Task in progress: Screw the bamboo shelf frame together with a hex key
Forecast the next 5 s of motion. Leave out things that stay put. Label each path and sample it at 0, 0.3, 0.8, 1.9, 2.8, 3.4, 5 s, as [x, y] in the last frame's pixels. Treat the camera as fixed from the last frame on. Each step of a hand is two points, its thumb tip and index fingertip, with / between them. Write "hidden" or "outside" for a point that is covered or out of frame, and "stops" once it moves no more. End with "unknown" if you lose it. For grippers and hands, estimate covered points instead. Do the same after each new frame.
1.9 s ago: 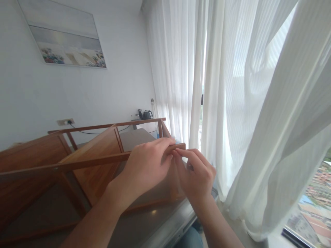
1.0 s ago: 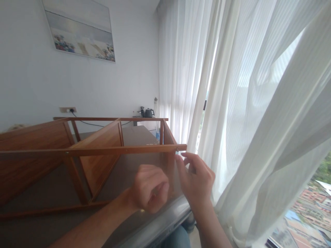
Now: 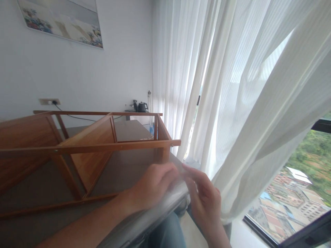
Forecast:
left hand: [178, 169]/[171, 186] [173, 163]/[168, 182] [157, 157]/[153, 174] [161, 164]/[159, 169] [170, 190]/[170, 189] [166, 193]/[166, 189] [170, 198]/[171, 191]
right hand: [189, 179]/[186, 167] [192, 176]/[182, 171] [186, 162]/[181, 159] [176, 162]/[174, 156] [172, 164]/[173, 159] [172, 160]/[170, 161] [179, 158]/[182, 155]

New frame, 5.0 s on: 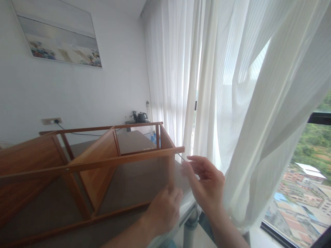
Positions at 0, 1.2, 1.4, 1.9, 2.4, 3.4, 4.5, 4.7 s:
bamboo shelf frame: [94, 169] [98, 166] [98, 166] [103, 178] [102, 180] [99, 183] [99, 185] [98, 186]
left hand: [180, 209]/[180, 200] [173, 210]/[177, 204] [164, 132]/[164, 136] [163, 135]/[165, 134] unknown
right hand: [185, 165]/[187, 162] [182, 167]/[177, 166] [182, 165]/[177, 166] [183, 164]/[178, 165] [181, 164]/[177, 165] [183, 165]/[178, 166] [186, 163]/[185, 164] [183, 165]/[181, 162]

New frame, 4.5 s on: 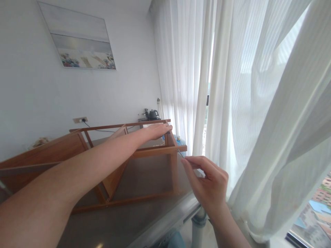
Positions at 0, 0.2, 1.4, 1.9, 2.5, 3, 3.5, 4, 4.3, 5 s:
right hand: [186, 162]/[185, 163] [183, 164]/[181, 161] [180, 164]/[179, 158] [187, 162]/[187, 158] [185, 165]/[186, 161] [181, 169]/[178, 162] [181, 167]/[180, 162] [183, 163]/[181, 164] [186, 163]/[183, 158] [185, 167]/[183, 165]

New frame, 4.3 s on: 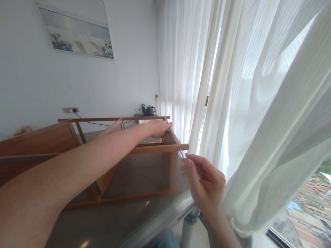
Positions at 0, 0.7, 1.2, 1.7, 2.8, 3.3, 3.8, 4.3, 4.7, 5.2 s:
right hand: [188, 163]/[186, 158] [187, 167]/[186, 165] [188, 165]/[187, 161] [185, 168]/[182, 162] [184, 168]/[182, 162] [183, 167]/[181, 162] [182, 166]/[182, 162] [183, 164]/[183, 162] [185, 163]/[182, 164] [188, 161]/[187, 159]

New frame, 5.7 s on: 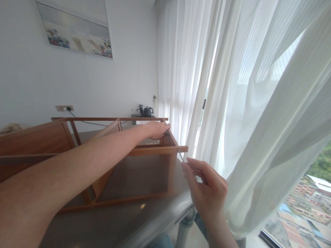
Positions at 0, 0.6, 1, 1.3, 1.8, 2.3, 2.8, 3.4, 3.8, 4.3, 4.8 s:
right hand: [186, 167]/[188, 162] [187, 166]/[187, 167] [187, 165]/[185, 166] [186, 166]/[184, 163] [185, 170]/[182, 164] [184, 173]/[183, 163] [182, 169]/[183, 162] [181, 165]/[184, 163] [182, 164]/[183, 163] stops

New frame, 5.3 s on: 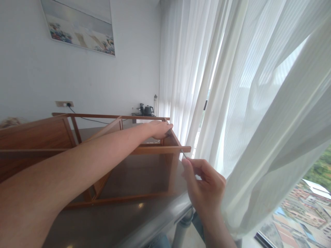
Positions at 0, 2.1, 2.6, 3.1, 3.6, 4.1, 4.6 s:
bamboo shelf frame: [101, 178] [96, 175] [96, 175] [79, 171] [86, 168] [96, 175] [104, 169]
left hand: [169, 135]/[169, 132] [168, 117]/[167, 113] [135, 211]/[136, 196] [125, 201]/[124, 203] [126, 202]/[123, 202] [147, 200]/[143, 193] [171, 196]/[170, 191]
right hand: [186, 163]/[186, 166] [203, 214]/[199, 226] [214, 219]/[209, 237] [179, 194]/[177, 186] [173, 195]/[171, 192] [177, 197]/[171, 195] [180, 196]/[171, 192]

